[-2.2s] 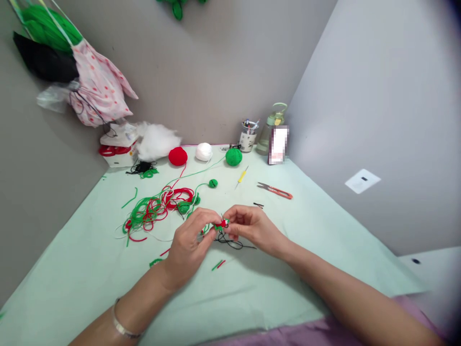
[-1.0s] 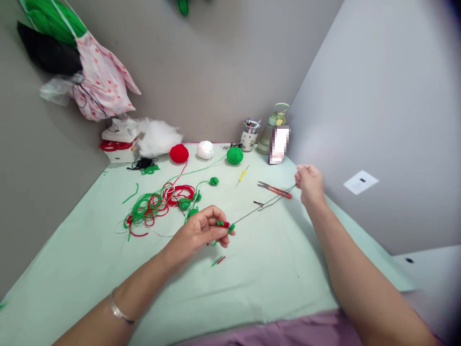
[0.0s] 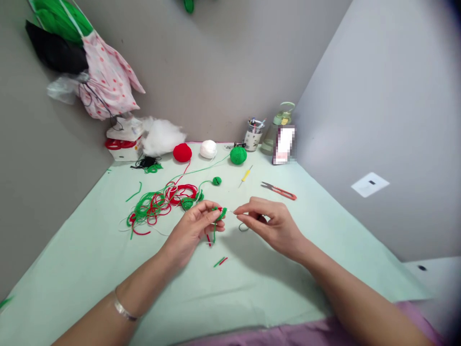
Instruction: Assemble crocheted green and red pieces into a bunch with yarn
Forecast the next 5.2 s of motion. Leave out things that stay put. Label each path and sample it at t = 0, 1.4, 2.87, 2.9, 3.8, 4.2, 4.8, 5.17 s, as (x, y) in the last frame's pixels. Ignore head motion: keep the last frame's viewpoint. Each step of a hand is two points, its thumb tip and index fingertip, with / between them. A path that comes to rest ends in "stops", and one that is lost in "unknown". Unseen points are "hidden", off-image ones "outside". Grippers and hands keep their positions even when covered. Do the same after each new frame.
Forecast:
small red, white and green crocheted piece: (220, 213) (225, 218) (228, 230) (228, 230) (228, 231) (228, 231) (218, 213) (218, 213)
needle threaded with black yarn: (245, 225) (241, 230) (274, 193) (274, 193) (281, 192) (282, 191) (232, 211) (232, 211)
left hand: (224, 210)/(220, 213) (228, 216)/(226, 216) (230, 230)/(226, 230) (230, 230)/(225, 230) (229, 229)/(224, 230) (231, 230)/(224, 231) (223, 213)/(217, 211) (223, 214)/(216, 212)
right hand: (239, 216)/(235, 217) (230, 217)/(234, 223) (315, 163)/(316, 168) (318, 163)/(318, 167) (336, 168)/(337, 165) (340, 166)/(341, 164) (239, 216)/(236, 222) (238, 221)/(237, 228)

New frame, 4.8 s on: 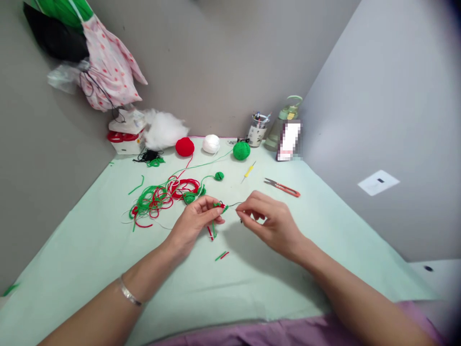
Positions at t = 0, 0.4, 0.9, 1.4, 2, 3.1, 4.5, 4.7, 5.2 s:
small red, white and green crocheted piece: (221, 208) (221, 208) (220, 212) (232, 220) (222, 211) (230, 220) (230, 216) stops
needle threaded with black yarn: (236, 206) (235, 206) (232, 206) (234, 230) (234, 224) (255, 206) (255, 228) (255, 232) (254, 234)
left hand: (226, 208)/(219, 206) (226, 209)/(218, 207) (229, 216)/(222, 214) (232, 221)/(232, 219) (222, 212)/(224, 211) (235, 219)/(231, 221) (234, 216)/(229, 214) (234, 217)/(232, 209) (232, 218)/(231, 214)
right hand: (243, 211)/(239, 217) (241, 217)/(240, 224) (240, 222)/(240, 228) (239, 214)/(229, 199) (237, 228)/(244, 230) (274, 172)/(278, 179) (243, 211)/(243, 222) (238, 212)/(244, 223) (235, 211)/(240, 224)

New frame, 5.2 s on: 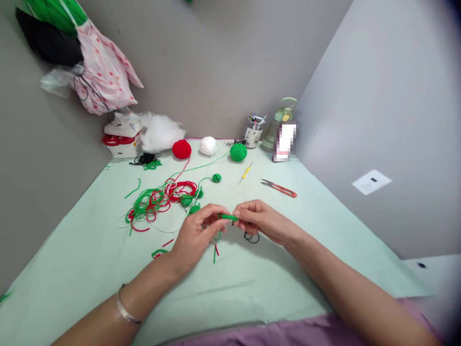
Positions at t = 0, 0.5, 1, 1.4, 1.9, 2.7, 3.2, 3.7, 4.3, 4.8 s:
small red, white and green crocheted piece: (228, 218) (220, 209) (221, 209) (224, 210) (226, 212) (221, 218) (220, 215) (215, 209) (221, 211) (222, 214)
needle threaded with black yarn: (251, 235) (236, 222) (233, 221) (239, 223) (240, 223) (233, 231) (283, 210) (257, 220) (236, 228) (236, 230)
left hand: (229, 220)/(228, 216) (221, 207)/(217, 210) (221, 209)/(217, 212) (223, 208)/(221, 213) (226, 210)/(227, 214) (229, 221)/(223, 224) (225, 216)/(215, 217) (220, 209)/(211, 211) (224, 211)/(214, 210) (225, 216)/(216, 216)
right hand: (232, 213)/(237, 225) (241, 209)/(238, 213) (240, 214)/(236, 219) (239, 209)/(237, 215) (235, 210)/(237, 215) (231, 220)/(229, 225) (356, 173)/(340, 186) unknown

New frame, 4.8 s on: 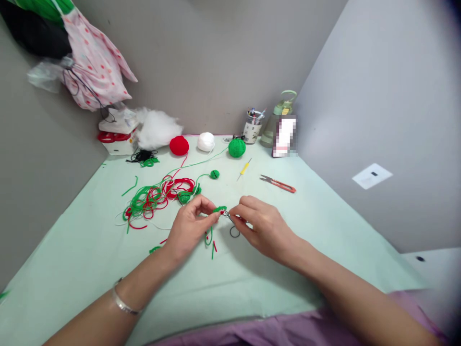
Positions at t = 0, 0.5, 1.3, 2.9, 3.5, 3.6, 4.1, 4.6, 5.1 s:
small red, white and green crocheted piece: (220, 210) (218, 209) (221, 207) (212, 205) (217, 207) (218, 208) (221, 207) (222, 207) (225, 212)
needle threaded with black yarn: (233, 226) (232, 226) (230, 228) (313, 195) (231, 221) (231, 221) (230, 220) (231, 221) (232, 225)
left hand: (223, 212)/(213, 212) (215, 216)/(217, 217) (225, 213)/(218, 216) (214, 206)/(206, 210) (220, 209)/(212, 213) (221, 210)/(212, 214) (222, 212)/(217, 213) (221, 209)/(220, 211) (222, 212)/(225, 214)
right hand: (235, 215)/(234, 222) (231, 217)/(228, 221) (228, 206)/(227, 218) (406, 169)/(348, 181) (236, 210)/(235, 219) (235, 211)/(235, 220) (235, 209)/(230, 211) (241, 207)/(231, 210) (234, 208)/(231, 214)

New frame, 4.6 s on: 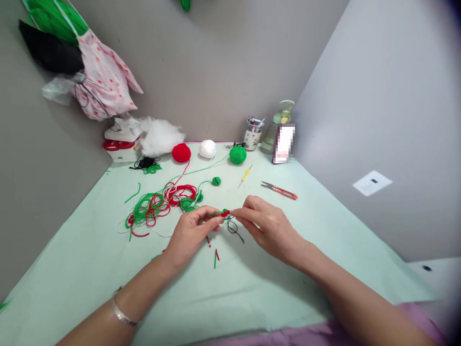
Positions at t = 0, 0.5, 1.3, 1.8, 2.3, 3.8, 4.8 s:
needle threaded with black yarn: (234, 229) (235, 233) (230, 234) (259, 226) (265, 235) (231, 231) (229, 236)
left hand: (224, 217)/(223, 219) (225, 219)/(228, 222) (230, 221)/(225, 224) (220, 215)/(214, 217) (220, 209)/(214, 209) (225, 216)/(217, 212) (228, 218)/(224, 217)
right hand: (243, 215)/(234, 218) (237, 216)/(234, 221) (239, 225)/(223, 222) (308, 205)/(296, 218) (295, 275)/(293, 269) (236, 219)/(233, 226) (231, 219)/(230, 221)

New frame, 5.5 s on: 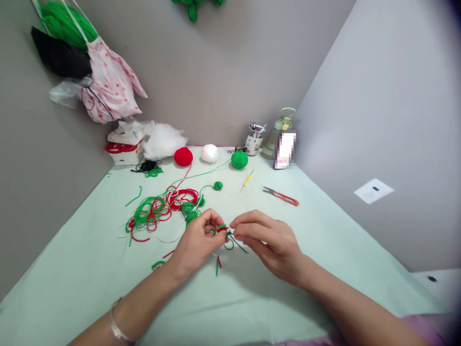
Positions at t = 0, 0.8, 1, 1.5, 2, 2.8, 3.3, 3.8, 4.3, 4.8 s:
small red, white and green crocheted piece: (222, 230) (225, 224) (225, 225) (225, 225) (225, 226) (233, 231) (233, 230) (231, 226) (227, 233) (224, 225)
needle threaded with black yarn: (235, 242) (246, 229) (236, 233) (235, 234) (234, 230) (239, 240) (238, 243) (246, 236) (228, 248) (239, 255)
left hand: (234, 235)/(223, 228) (229, 224)/(220, 221) (230, 223)/(220, 222) (228, 224)/(219, 223) (230, 224)/(219, 224) (231, 228)/(228, 228) (233, 228)/(227, 227) (232, 228)/(224, 224) (232, 232)/(224, 229) (229, 226)/(216, 224)
right hand: (244, 235)/(234, 242) (258, 221)/(251, 225) (248, 225)/(239, 230) (250, 225)/(243, 232) (250, 226)/(244, 234) (249, 229)/(239, 234) (245, 228)/(237, 233) (239, 223)/(237, 224) (236, 235)/(231, 238) unknown

